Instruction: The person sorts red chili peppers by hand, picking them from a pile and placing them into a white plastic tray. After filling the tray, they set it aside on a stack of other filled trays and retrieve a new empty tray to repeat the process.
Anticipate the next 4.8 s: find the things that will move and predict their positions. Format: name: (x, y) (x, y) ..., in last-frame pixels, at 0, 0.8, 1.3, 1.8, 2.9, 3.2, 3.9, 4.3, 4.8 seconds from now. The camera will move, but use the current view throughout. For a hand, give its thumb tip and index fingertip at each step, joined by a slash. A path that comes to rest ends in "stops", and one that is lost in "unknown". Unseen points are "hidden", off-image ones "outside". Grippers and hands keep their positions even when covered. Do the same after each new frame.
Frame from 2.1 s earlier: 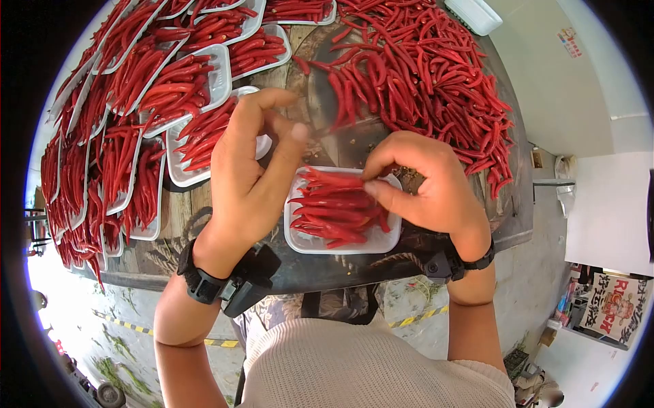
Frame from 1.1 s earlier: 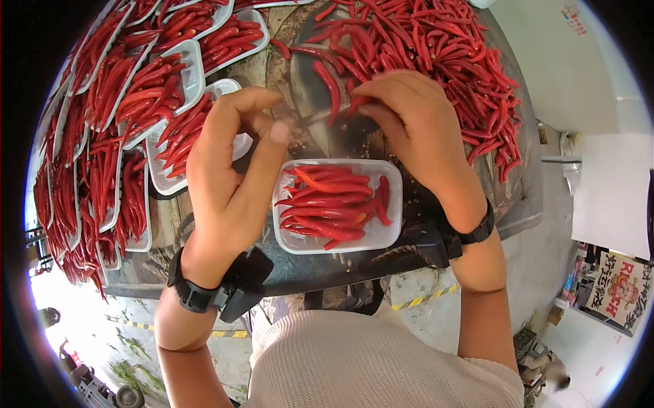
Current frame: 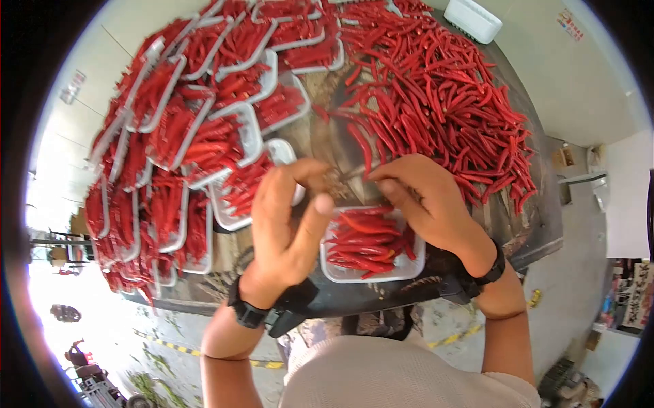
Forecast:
white tray filled with red chilies: (372, 244) (392, 247) (388, 248) (369, 232) (118, 97) (122, 100) (124, 97) (116, 101) (116, 101)
left hand: (326, 197)/(320, 169) (373, 275)/(423, 205) (363, 281)/(413, 206) (348, 279)/(383, 185) (132, 94)/(102, 73) (138, 100)/(110, 74) (142, 99)/(113, 73) (371, 196)/(382, 93) (382, 191)/(379, 165)
right hand: (380, 193)/(377, 182) (425, 138)/(418, 136) (426, 136)/(420, 140) (423, 135)/(419, 141) (413, 149)/(415, 157) (410, 151)/(413, 158) (412, 151)/(416, 161) (433, 142)/(433, 131) (512, 66)/(511, 65)

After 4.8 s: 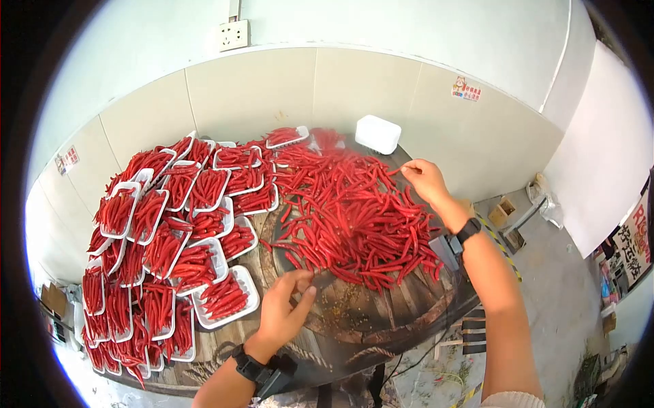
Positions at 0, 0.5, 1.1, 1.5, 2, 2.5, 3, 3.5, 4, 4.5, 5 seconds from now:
white plastic tray: hidden hidden (374, 131) (389, 111) (293, 202) (246, 251) (259, 252) (261, 245) (266, 248) (266, 251) (171, 240)
white plastic tray: hidden hidden (376, 132) (392, 112) (299, 200) (247, 250) (260, 250) (263, 244) (270, 246) (269, 249) (276, 241)
white plastic tray: hidden hidden (376, 132) (392, 112) (299, 202) (246, 251) (259, 251) (262, 245) (269, 246) (268, 249) (274, 242)
left hand: (312, 292)/(306, 275) (314, 293)/(313, 284) (316, 296)/(316, 285) (316, 295)/(315, 285) (306, 290)/(268, 251) (279, 287)/(230, 245) (281, 278)/(240, 246) (284, 277)/(235, 241) (286, 285)/(246, 240) (285, 282)/(244, 243) (173, 263)/(161, 238)
right hand: (400, 170)/(402, 168) (387, 135)/(388, 131) (391, 134)/(394, 134) (404, 120)/(408, 122) (340, 228)/(338, 224) (284, 288)/(281, 285) (294, 283)/(292, 282) (289, 284)/(287, 274) (291, 282)/(291, 273) (292, 284)/(291, 275) (306, 273)/(310, 268)

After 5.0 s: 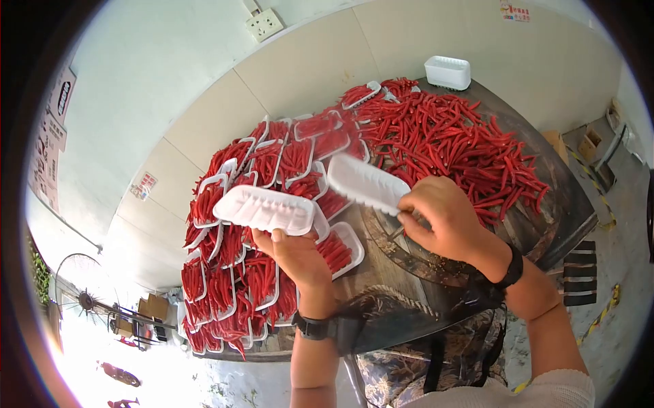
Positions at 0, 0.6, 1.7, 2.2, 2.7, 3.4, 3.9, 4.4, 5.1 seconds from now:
white plastic tray: (265, 210) (348, 196) (350, 156) (356, 163) (360, 166) stops
white plastic tray: (369, 185) (401, 283) (413, 281) (423, 287) (421, 285) (404, 265) (402, 261) (410, 253) (411, 255)
white plastic tray: (368, 187) (400, 285) (413, 282) (423, 288) (421, 286) (404, 266) (401, 262) (410, 254) (411, 256)
left hand: (268, 229)/(254, 210) (342, 224)/(334, 188) (428, 286)/(421, 261) (427, 277)/(423, 257) (411, 260)/(407, 246) (387, 242)/(381, 238) stops
right hand: (404, 213)/(408, 206) (421, 275)/(419, 258) (373, 161)/(375, 150) (383, 143)/(380, 136) (475, 157)/(473, 149) (467, 158)/(471, 155) (465, 162)/(464, 156) (432, 207)/(436, 217) (436, 221)/(431, 226)

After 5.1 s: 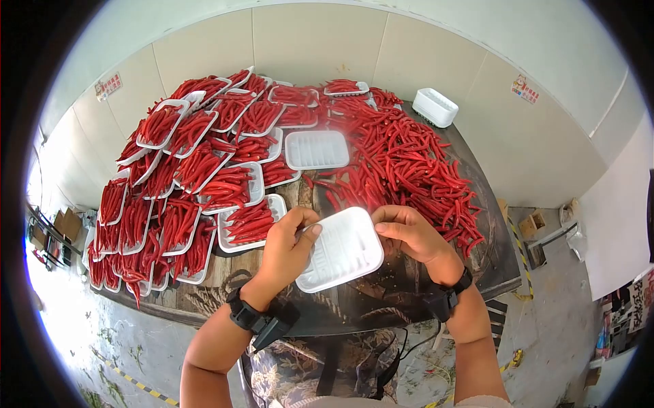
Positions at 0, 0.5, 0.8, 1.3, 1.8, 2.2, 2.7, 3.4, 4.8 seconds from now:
white plastic tray: (339, 250) (337, 251) (335, 245) (336, 248) (335, 255) (334, 256) (345, 243) (319, 148) (316, 153)
white plastic tray: (339, 251) (337, 251) (335, 246) (336, 249) (331, 257) (331, 258) (312, 235) (341, 267) (342, 276)
left hand: (318, 230)/(314, 225) (321, 230)/(318, 228) (318, 227)/(316, 225) (320, 229)/(318, 228) (348, 275)/(335, 211) (350, 281)/(328, 206) (328, 248)/(302, 189) (354, 303)/(357, 241) (302, 221)/(307, 213)
right hand: (376, 225)/(368, 229) (377, 228)/(369, 230) (376, 249)/(366, 223) (376, 249)/(368, 223) (364, 241)/(358, 225) (363, 243)/(354, 225) (380, 228)/(368, 207) (356, 145)/(351, 150) (338, 267)/(334, 256)

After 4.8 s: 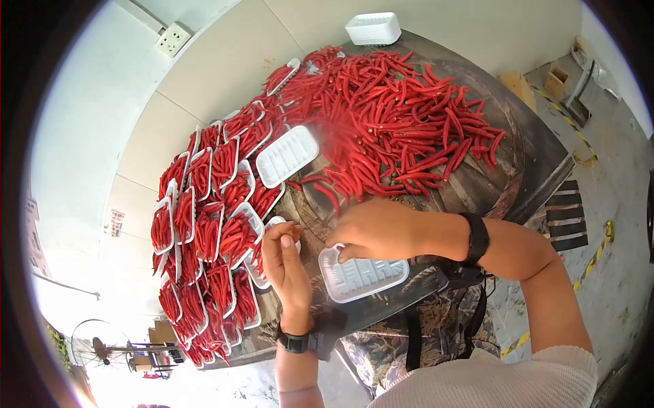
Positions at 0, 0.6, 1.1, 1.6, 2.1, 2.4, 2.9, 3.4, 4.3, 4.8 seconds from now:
red chili pepper: hidden hidden hidden (348, 197) (356, 266) stops
red chili pepper: hidden hidden hidden hidden hidden (348, 168) (348, 253) stops
red chili pepper: hidden hidden hidden hidden hidden hidden hidden hidden (354, 170) (342, 222)
left hand: (290, 237)/(293, 226) (352, 268)/(347, 257) (358, 264)/(348, 248) (343, 249)/(325, 231) (351, 269)/(344, 263) (346, 263)/(337, 257) (321, 246)/(315, 238) (335, 250)/(330, 241) (340, 257)/(333, 250) (322, 246)/(308, 231)
right hand: (344, 260)/(339, 250) (367, 190)/(372, 177) (376, 186)/(381, 175) (345, 205)/(339, 190) (361, 184)/(356, 170) (354, 179)/(345, 164) (352, 235)/(358, 221) (383, 196)/(384, 183) (365, 175)/(351, 165) (344, 215)/(340, 201)

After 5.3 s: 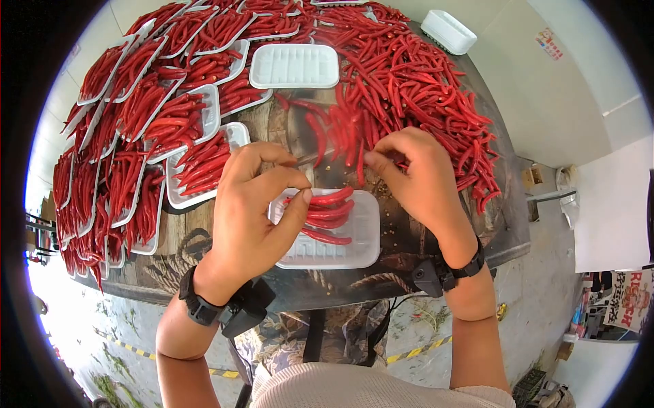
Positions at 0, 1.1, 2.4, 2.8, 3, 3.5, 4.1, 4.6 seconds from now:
red chili pepper: hidden (390, 165) (316, 234) stops
red chili pepper: hidden hidden hidden hidden (375, 147) (351, 181) (309, 205) (316, 207)
left hand: (295, 194)/(298, 183) (278, 175)/(279, 165) (280, 173)/(279, 165) unknown
right hand: (368, 161)/(381, 156) (369, 168)/(372, 157) (381, 148)/(371, 133) (365, 154)/(353, 143) (369, 155)/(360, 136) (342, 195)/(340, 172) (322, 217)/(326, 198) (381, 152)/(372, 136)

